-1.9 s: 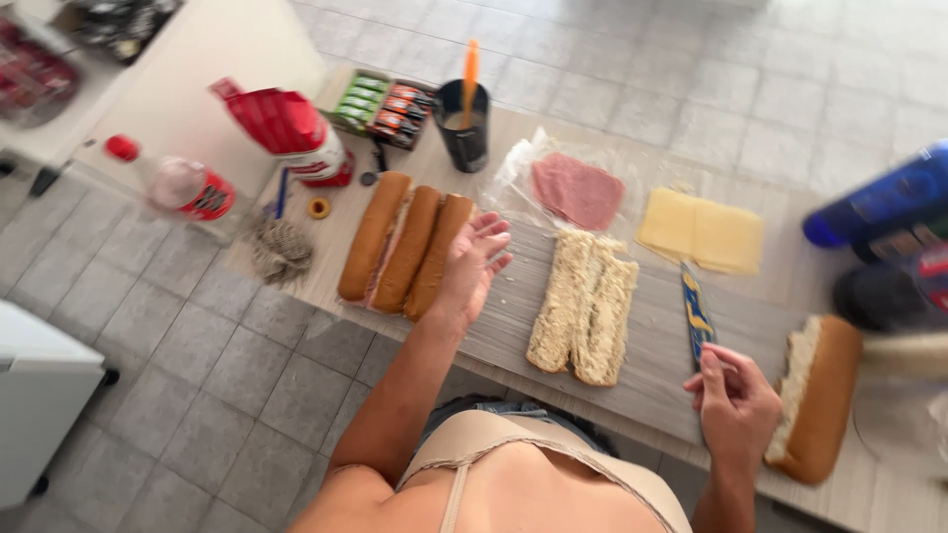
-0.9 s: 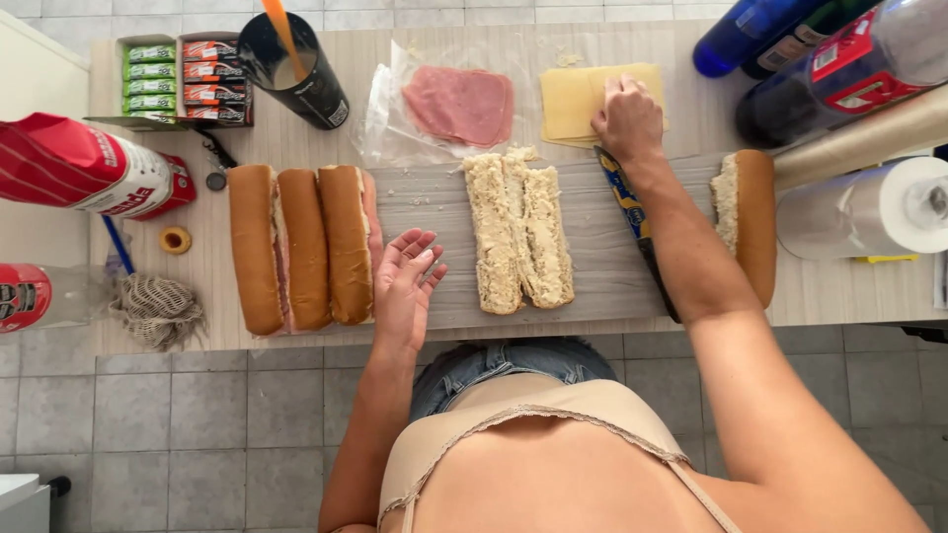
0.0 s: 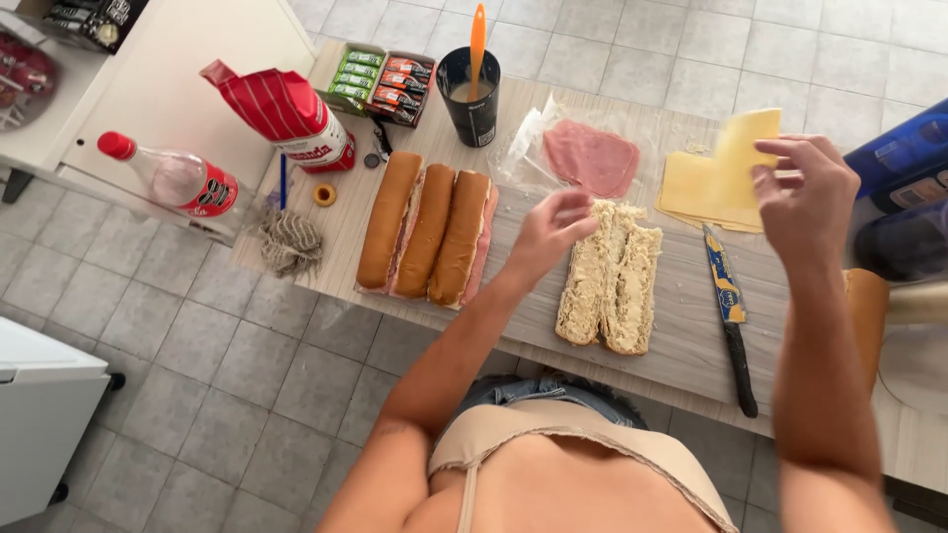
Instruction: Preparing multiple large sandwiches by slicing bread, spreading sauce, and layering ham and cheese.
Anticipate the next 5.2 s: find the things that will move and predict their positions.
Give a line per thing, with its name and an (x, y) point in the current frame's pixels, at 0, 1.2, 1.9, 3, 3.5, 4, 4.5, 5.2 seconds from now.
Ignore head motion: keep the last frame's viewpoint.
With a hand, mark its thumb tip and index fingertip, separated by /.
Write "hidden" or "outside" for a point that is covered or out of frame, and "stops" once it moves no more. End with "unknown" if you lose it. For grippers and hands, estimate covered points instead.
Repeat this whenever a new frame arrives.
cheese slice: (744, 160) (625, 237) stops
cheese slice: hidden (751, 193) (745, 192) (695, 146) (641, 258) (616, 306) (611, 313) (611, 313)
left hand: (598, 223)/(592, 198) (583, 238)/(596, 224) (558, 268)/(566, 252) (576, 242)/(578, 211) (608, 257)/(603, 244) (589, 303)/(585, 284) (577, 298)/(580, 286) (544, 266)/(549, 255)
right hand: (762, 165)/(755, 145) (648, 252)/(650, 227) (704, 184)/(719, 193) (702, 151)/(712, 149) (666, 258)/(689, 245) (632, 305)/(656, 294) (661, 233)/(670, 229) (629, 153)/(624, 150)

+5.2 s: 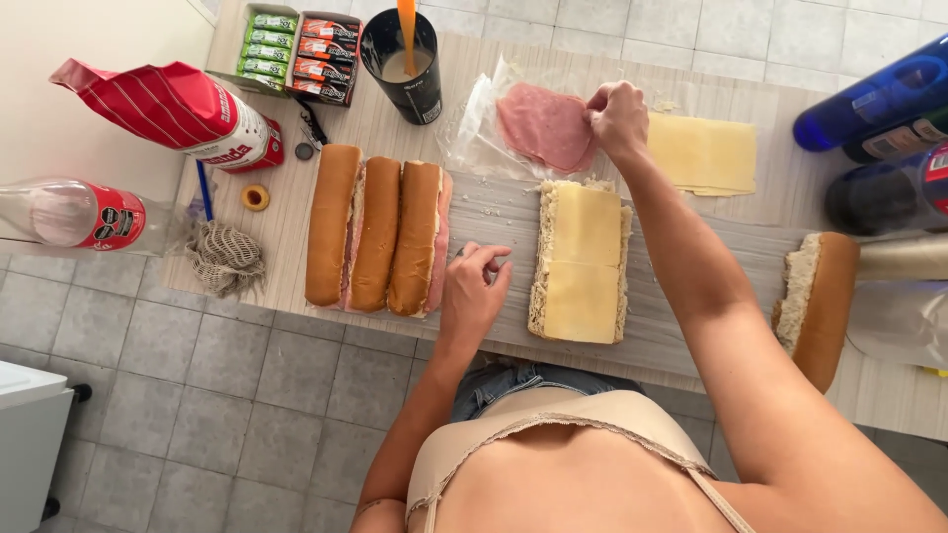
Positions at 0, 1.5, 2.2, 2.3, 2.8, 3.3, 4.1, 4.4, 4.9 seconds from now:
ham slice: (551, 126) (598, 231) (604, 187) (610, 174) (580, 234) (589, 169) (584, 229) stops
left hand: (506, 265)/(510, 252) (555, 242)/(559, 249) (582, 165)/(585, 170) (606, 149)/(600, 153) (551, 272)/(567, 263) (577, 132)/(584, 126) (550, 268)/(560, 277) (516, 293)/(545, 294) (479, 298)/(502, 296)
right hand: (589, 117)/(584, 113) (632, 270)/(627, 253) (644, 164)/(644, 154) (661, 149)/(661, 139) (611, 277)/(607, 272) (646, 144)/(640, 136) (610, 271)/(606, 262) (616, 133)/(615, 128) (580, 121)/(584, 117)

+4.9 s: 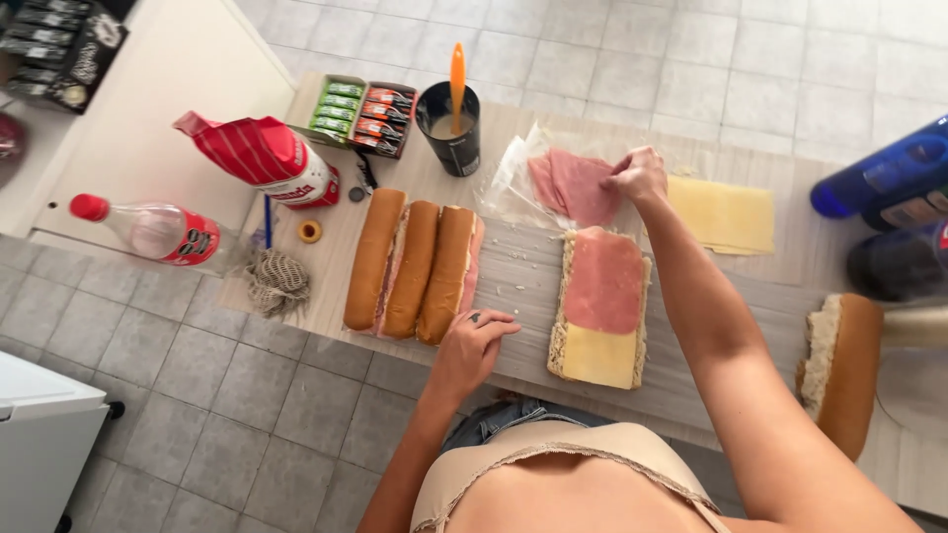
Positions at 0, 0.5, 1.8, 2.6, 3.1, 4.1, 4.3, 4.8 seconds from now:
ham slice: (587, 188) (588, 181) (586, 180) (586, 180) (582, 182) (571, 229) (585, 255) (607, 295)
left hand: (498, 332)/(520, 332) (497, 340)/(515, 342) (498, 354)/(514, 357) (498, 360)/(513, 364) (501, 364)/(515, 367) (568, 217)/(556, 203) (593, 252)/(589, 209) (604, 307)/(620, 258)
right hand: (601, 181)/(606, 179) (610, 172)/(613, 167) (612, 169)/(613, 171) (608, 169)/(612, 171) (608, 176)/(601, 173) (615, 232)/(612, 199) (629, 293)/(620, 254) (646, 301)/(647, 280)

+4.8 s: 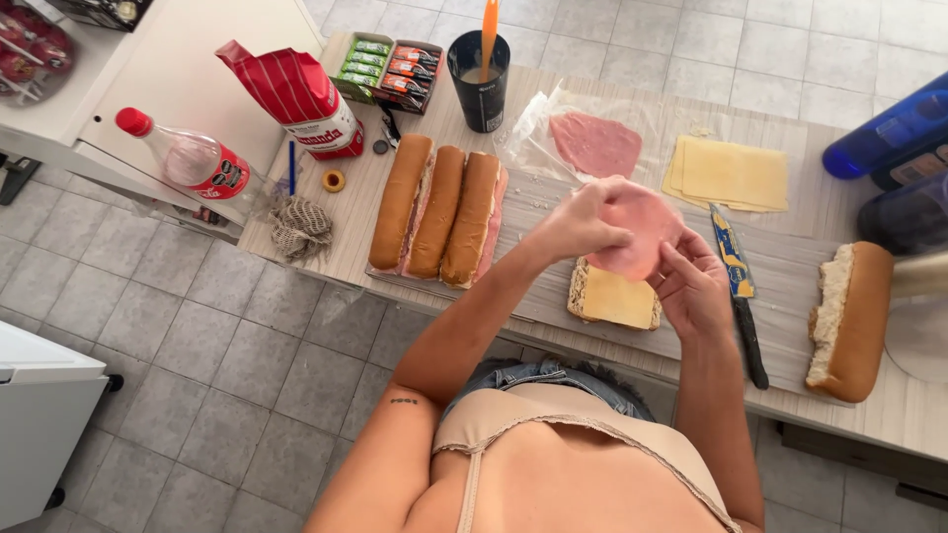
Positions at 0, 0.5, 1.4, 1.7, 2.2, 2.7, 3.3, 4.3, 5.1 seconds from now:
split bread roll with spread: (619, 259) (619, 259) (619, 259) (621, 254) (634, 251) (636, 254) (631, 259) (628, 253) (521, 237)
ham slice: (628, 229) (628, 229) (628, 229) (648, 195) hidden hidden hidden hidden hidden
ham slice: (634, 232) (632, 249) (622, 276) (620, 277) (639, 285) hidden hidden hidden hidden
left hand: (631, 244)/(647, 198) (613, 261)/(613, 206) (594, 283)/(571, 231) (611, 263)/(581, 228) (636, 267)/(623, 200) (640, 268)/(679, 203) (645, 302)/(667, 214) (551, 287)/(536, 243) (486, 334)/(484, 312)
right hand: (668, 245)/(669, 226) (651, 257)/(667, 223) (655, 287)/(681, 265) (633, 271)/(655, 255) (635, 263)/(654, 232) (638, 260)/(664, 245) (641, 259)/(664, 244) (625, 250)/(659, 237) (512, 237)/(552, 215)

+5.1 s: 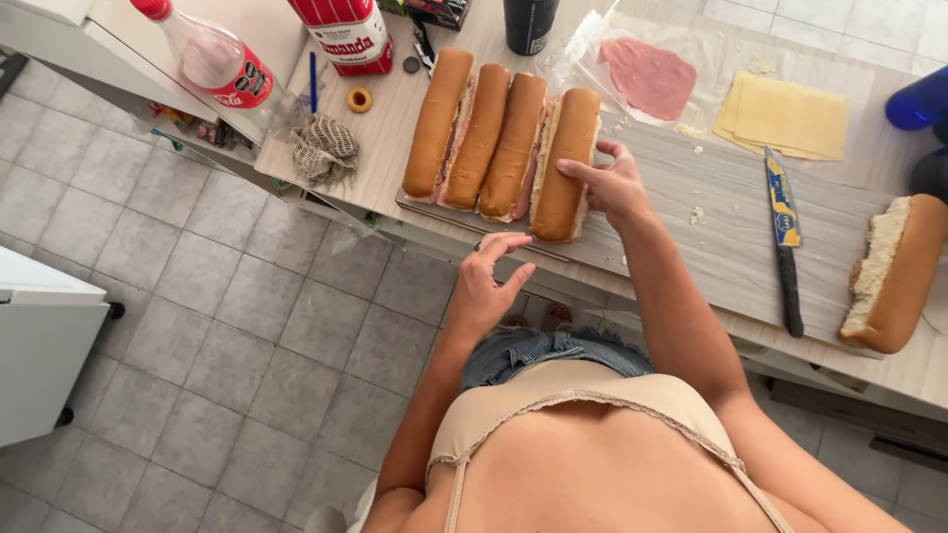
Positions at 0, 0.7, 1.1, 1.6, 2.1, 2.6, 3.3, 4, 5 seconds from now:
knife with blue and yellow blade: (785, 238) (785, 238) (785, 238) (785, 238) (785, 238) (785, 238) (785, 238) (772, 187) (754, 151)
long bread roll: (895, 272) (895, 272) (895, 272) (900, 268) (828, 213) (707, 218) (700, 206) stops
left hand: (533, 262)/(531, 239) (537, 255)/(541, 211) (549, 272)/(559, 222) (647, 276)/(675, 235) (826, 287)/(825, 218) (751, 227)/(663, 174) (736, 248)/(709, 174) (741, 274)/(697, 162) (738, 269)/(686, 160)
right hand: (557, 165)/(598, 146) (553, 154)/(587, 149) (599, 173)/(634, 155) (853, 306)/(933, 310) (822, 272)/(912, 238) (724, 286)/(773, 244) (776, 281)/(811, 261) (809, 210)/(789, 193) (810, 159)/(789, 169)

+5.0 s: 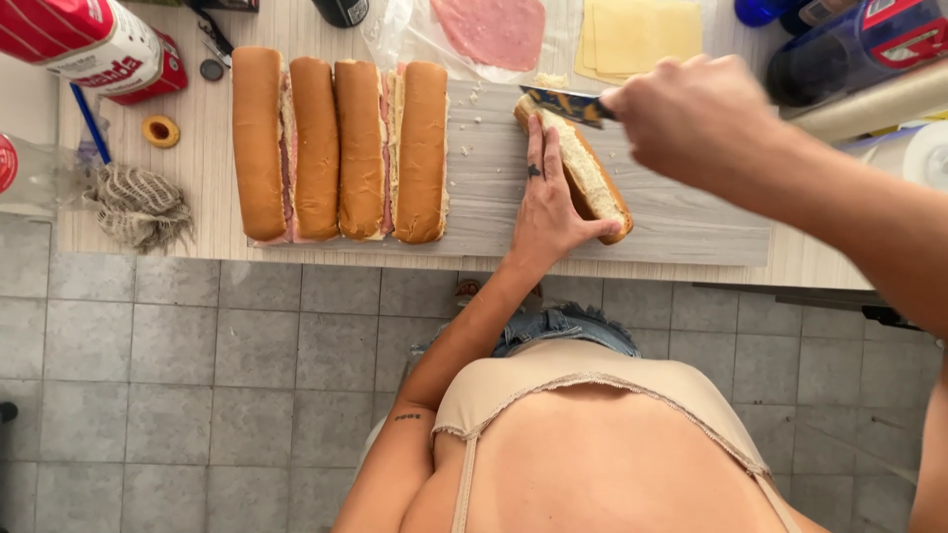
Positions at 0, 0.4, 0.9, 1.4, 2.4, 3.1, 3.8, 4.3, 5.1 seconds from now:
knife with blue and yellow blade: (607, 111) (618, 129) (619, 151) (630, 177) (658, 224) (648, 227) (653, 251) (653, 276) (641, 251)
long bread roll: (575, 169) (575, 168) (577, 165) (581, 162) (595, 161) (601, 163) (608, 163) stops
left hand: (623, 228)/(547, 127) (624, 227)/(546, 129) (625, 226)/(550, 129) (626, 228)/(552, 129) (631, 218)/(561, 127) (631, 228)/(569, 129) (628, 228)/(578, 127) (635, 234)/(581, 126) (617, 190)/(573, 120)
right hand: (659, 117)/(644, 127) (670, 138)/(650, 144) (668, 173)/(653, 167) (693, 217)/(647, 168) (718, 279)/(669, 225) (691, 275)/(653, 228) (698, 305)/(661, 258) (681, 319)/(659, 285) (648, 279)/(647, 252)

